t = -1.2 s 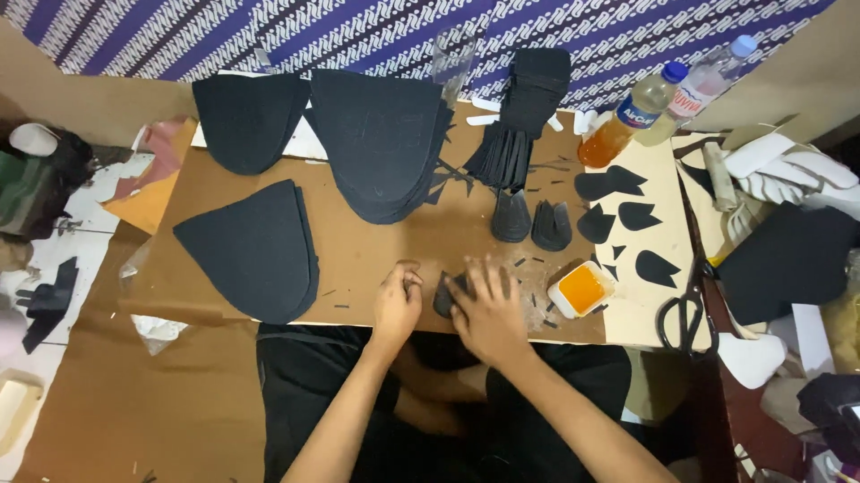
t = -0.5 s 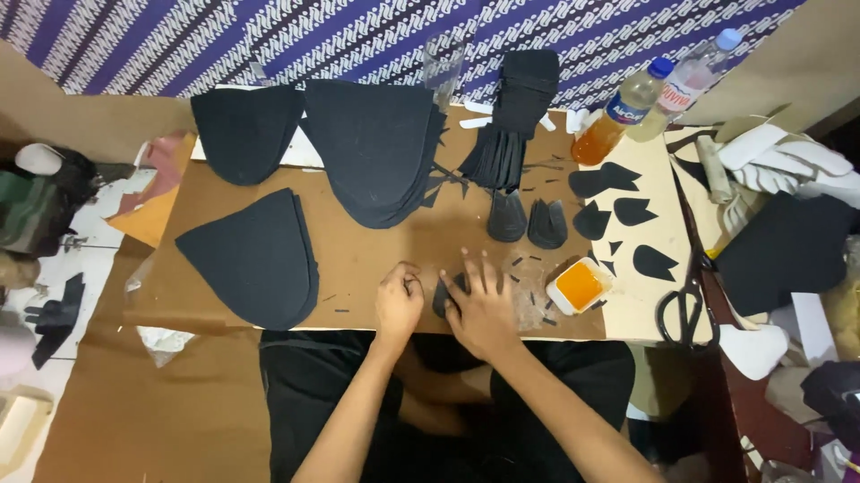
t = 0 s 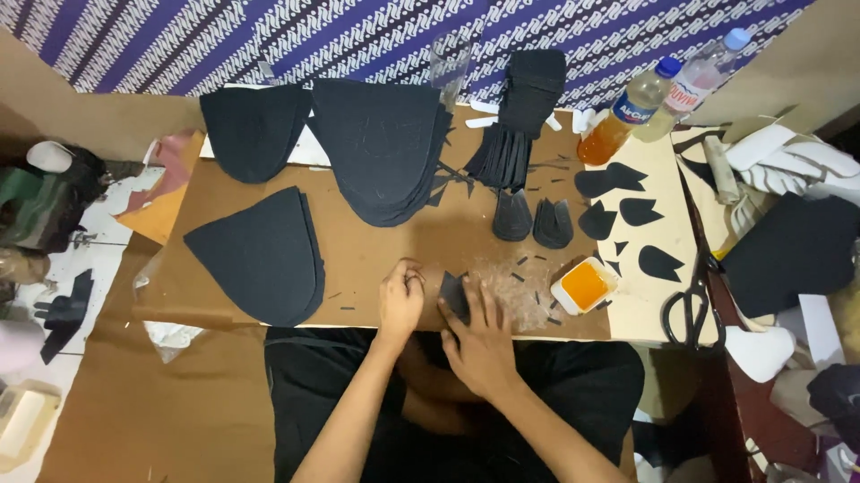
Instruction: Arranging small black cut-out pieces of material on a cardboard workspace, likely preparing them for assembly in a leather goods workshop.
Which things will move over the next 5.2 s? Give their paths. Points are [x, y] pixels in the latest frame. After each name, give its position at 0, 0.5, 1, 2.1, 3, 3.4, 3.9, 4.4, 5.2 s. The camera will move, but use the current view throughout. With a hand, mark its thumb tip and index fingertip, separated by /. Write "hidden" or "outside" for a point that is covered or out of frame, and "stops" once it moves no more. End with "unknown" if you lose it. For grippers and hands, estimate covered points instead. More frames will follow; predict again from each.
left hand: [412, 278]/[422, 271] [408, 279]/[421, 265] [409, 280]/[424, 271] [407, 278]/[422, 269] [406, 281]/[422, 272] [404, 280]/[419, 271] [404, 280]/[420, 271] [410, 283]/[419, 285] [419, 275]/[426, 288]
right hand: [446, 331]/[439, 303] [454, 339]/[449, 307] [453, 304]/[449, 274] [455, 346]/[444, 317] [464, 344]/[466, 315] [438, 344]/[437, 320] [449, 349]/[448, 323] [512, 327]/[524, 303] [475, 281]/[493, 271]

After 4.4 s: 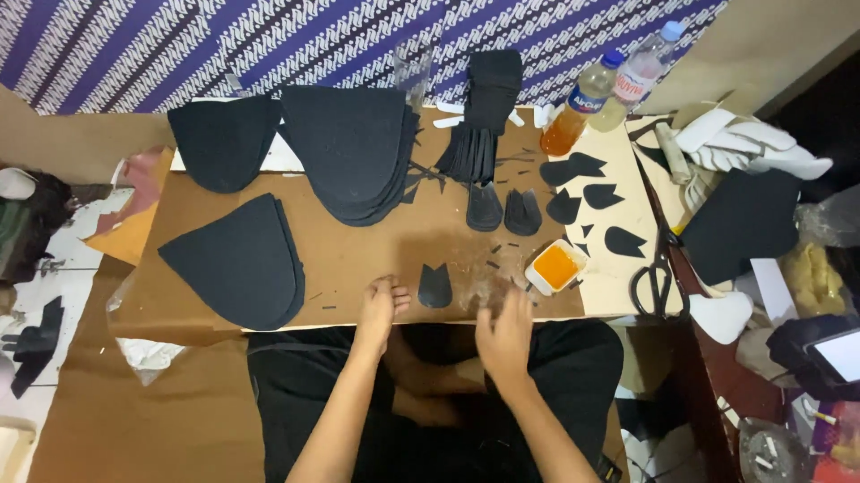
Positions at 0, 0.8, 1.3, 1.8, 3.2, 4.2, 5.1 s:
small black notched cut-out piece: [434, 286] [434, 286] [434, 286] [432, 285] [585, 237] stops
thin glue spreader stick: hidden hidden hidden hidden hidden [572, 288] [524, 304]
left hand: [389, 277]/[399, 280] [397, 269]/[406, 282] [394, 272]/[406, 283] [397, 271]/[407, 283] [387, 282]/[394, 276] [549, 289]/[553, 238] [428, 223]/[417, 253]
right hand: [490, 311]/[500, 287] [452, 271]/[469, 261] [450, 280]/[461, 274] [446, 286]/[454, 277] [614, 243]/[614, 218] [562, 314]/[561, 289] [511, 327]/[522, 300]

